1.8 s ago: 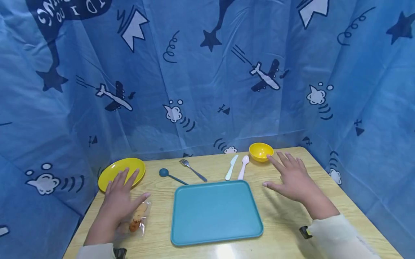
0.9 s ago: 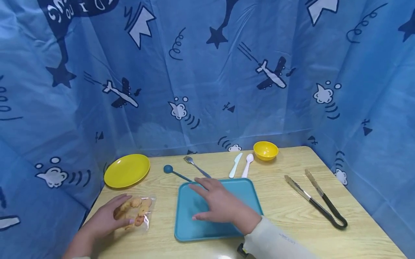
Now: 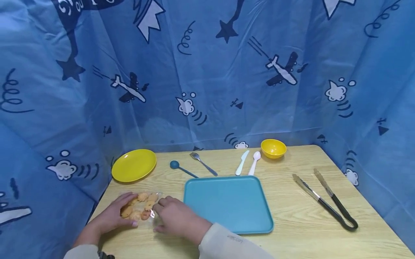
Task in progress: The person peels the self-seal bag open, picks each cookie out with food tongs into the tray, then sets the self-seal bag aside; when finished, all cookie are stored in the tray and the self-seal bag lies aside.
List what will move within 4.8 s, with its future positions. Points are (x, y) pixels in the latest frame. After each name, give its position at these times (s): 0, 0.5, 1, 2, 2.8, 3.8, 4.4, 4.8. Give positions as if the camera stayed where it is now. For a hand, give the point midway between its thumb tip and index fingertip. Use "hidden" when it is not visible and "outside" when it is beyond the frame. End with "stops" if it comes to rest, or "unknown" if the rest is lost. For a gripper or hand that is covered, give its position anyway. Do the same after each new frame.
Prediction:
right hand: (158, 214) (152, 214) (153, 216) (159, 213) (159, 208) (163, 206) (161, 203) (158, 203)

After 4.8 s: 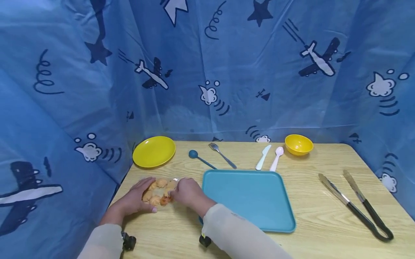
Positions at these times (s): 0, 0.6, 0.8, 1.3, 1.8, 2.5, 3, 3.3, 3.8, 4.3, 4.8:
right hand: (177, 192) (181, 189) (182, 190) (182, 187) (180, 187) (183, 184) stops

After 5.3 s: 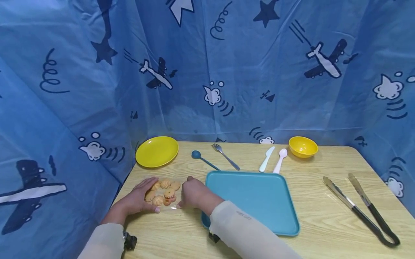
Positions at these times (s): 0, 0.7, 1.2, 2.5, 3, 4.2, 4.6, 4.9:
left hand: (163, 189) (156, 186) (157, 185) (153, 183) stops
right hand: (185, 200) (184, 200) (184, 199) (185, 200) (184, 198) (258, 180) (335, 185) (358, 191)

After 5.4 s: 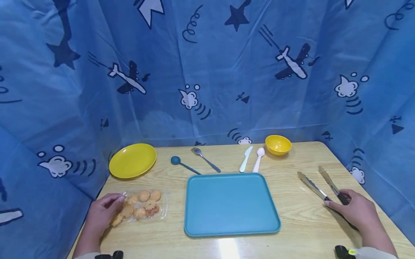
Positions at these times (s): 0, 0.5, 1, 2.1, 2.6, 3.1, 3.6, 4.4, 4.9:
metal tongs with black handles: (332, 196) (330, 191) (272, 175) (174, 199) (173, 199) (175, 201) (175, 201) (215, 190) (201, 191)
flower-shaped cookie with center hole: (150, 205) (151, 204) (150, 204) (152, 202) (151, 202) (154, 204) (155, 203) (195, 187) (195, 190)
right hand: (328, 192) (325, 190) (274, 174) (181, 196) (180, 196) (182, 198) (184, 198) (220, 187) (207, 190)

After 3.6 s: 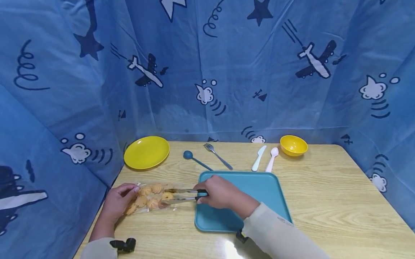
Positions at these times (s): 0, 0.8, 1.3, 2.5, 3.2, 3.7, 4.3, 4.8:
metal tongs with black handles: (191, 195) (231, 186) (218, 187) (188, 193) (191, 192) (202, 185) (186, 191) (188, 193)
flower-shaped cookie with center hole: (167, 196) (208, 183) stops
right hand: (196, 193) (233, 185) (220, 187) (192, 191) (194, 189) (204, 185) (189, 189) (190, 191)

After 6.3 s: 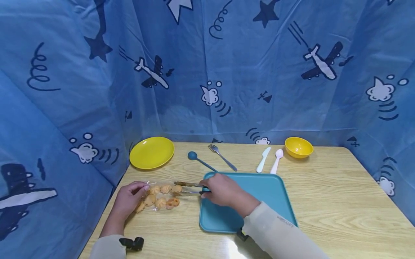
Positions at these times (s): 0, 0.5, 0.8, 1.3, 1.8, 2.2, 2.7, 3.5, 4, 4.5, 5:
metal tongs with black handles: (200, 189) (220, 185) (248, 184) (242, 186) (201, 193) (198, 196) (198, 196) (229, 186) (267, 187) (247, 186) (200, 192)
round golden cookie: (177, 189) (195, 184) (225, 181) (226, 186) (226, 186) (226, 186) (226, 186) (226, 186) (226, 186) (226, 186) hidden
dark orange pretzel-shaped cookie: (172, 203) (173, 202) (172, 203) (173, 203) (172, 202) (173, 202) (175, 200) (204, 187) (242, 183) (243, 187) (243, 187)
right hand: (201, 188) (221, 184) (248, 184) (242, 186) (205, 191) (200, 194) (201, 195) (231, 185) (268, 186) (248, 187) (203, 190)

